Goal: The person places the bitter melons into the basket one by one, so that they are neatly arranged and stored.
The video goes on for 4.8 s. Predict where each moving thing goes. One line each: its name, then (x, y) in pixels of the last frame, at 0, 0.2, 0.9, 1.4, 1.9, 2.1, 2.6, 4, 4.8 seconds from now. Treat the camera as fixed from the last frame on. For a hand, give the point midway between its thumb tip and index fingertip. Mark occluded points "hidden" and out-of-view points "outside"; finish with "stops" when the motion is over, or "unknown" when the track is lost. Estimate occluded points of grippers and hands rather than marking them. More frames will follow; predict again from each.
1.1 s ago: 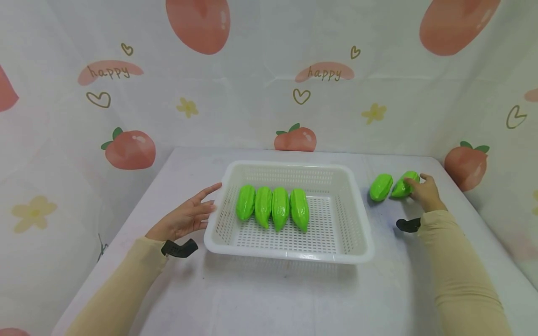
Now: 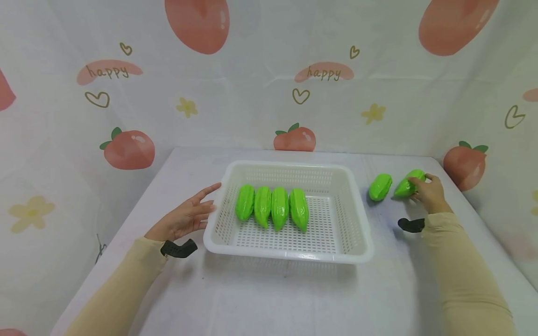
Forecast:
green bitter melon: (409, 184) (411, 178) (404, 152) (383, 148) (361, 155) (354, 161) (338, 175) (314, 198) (313, 206)
right hand: (422, 176) (424, 170) (415, 142) (395, 136) (365, 148) (357, 154) (340, 169) (310, 192) (310, 197)

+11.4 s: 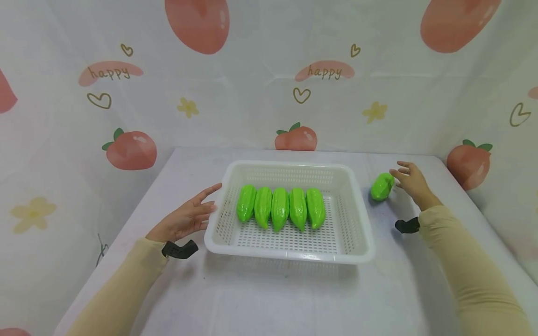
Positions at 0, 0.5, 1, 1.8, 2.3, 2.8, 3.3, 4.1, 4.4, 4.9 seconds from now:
green bitter melon: (382, 187) (381, 187) (381, 187) (380, 186) (381, 183) (377, 175) (380, 165) (379, 157) (370, 159) (346, 178)
right hand: (395, 164) (392, 173) (388, 178) (387, 175) (386, 170) (383, 162) (388, 153) (391, 146) (382, 147) (355, 167)

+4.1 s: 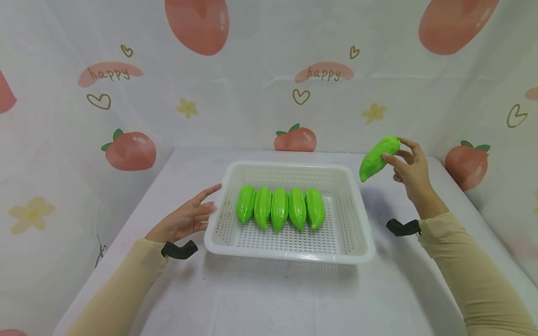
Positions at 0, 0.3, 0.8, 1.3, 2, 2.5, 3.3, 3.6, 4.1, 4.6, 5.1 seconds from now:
green bitter melon: (378, 158) (370, 159) (346, 178) (339, 193) (338, 200) (336, 200) (333, 203) stops
right hand: (390, 147) (381, 148) (354, 167) (344, 182) (340, 188) (336, 190) (331, 190) (331, 191) (331, 192) (331, 194) (334, 198)

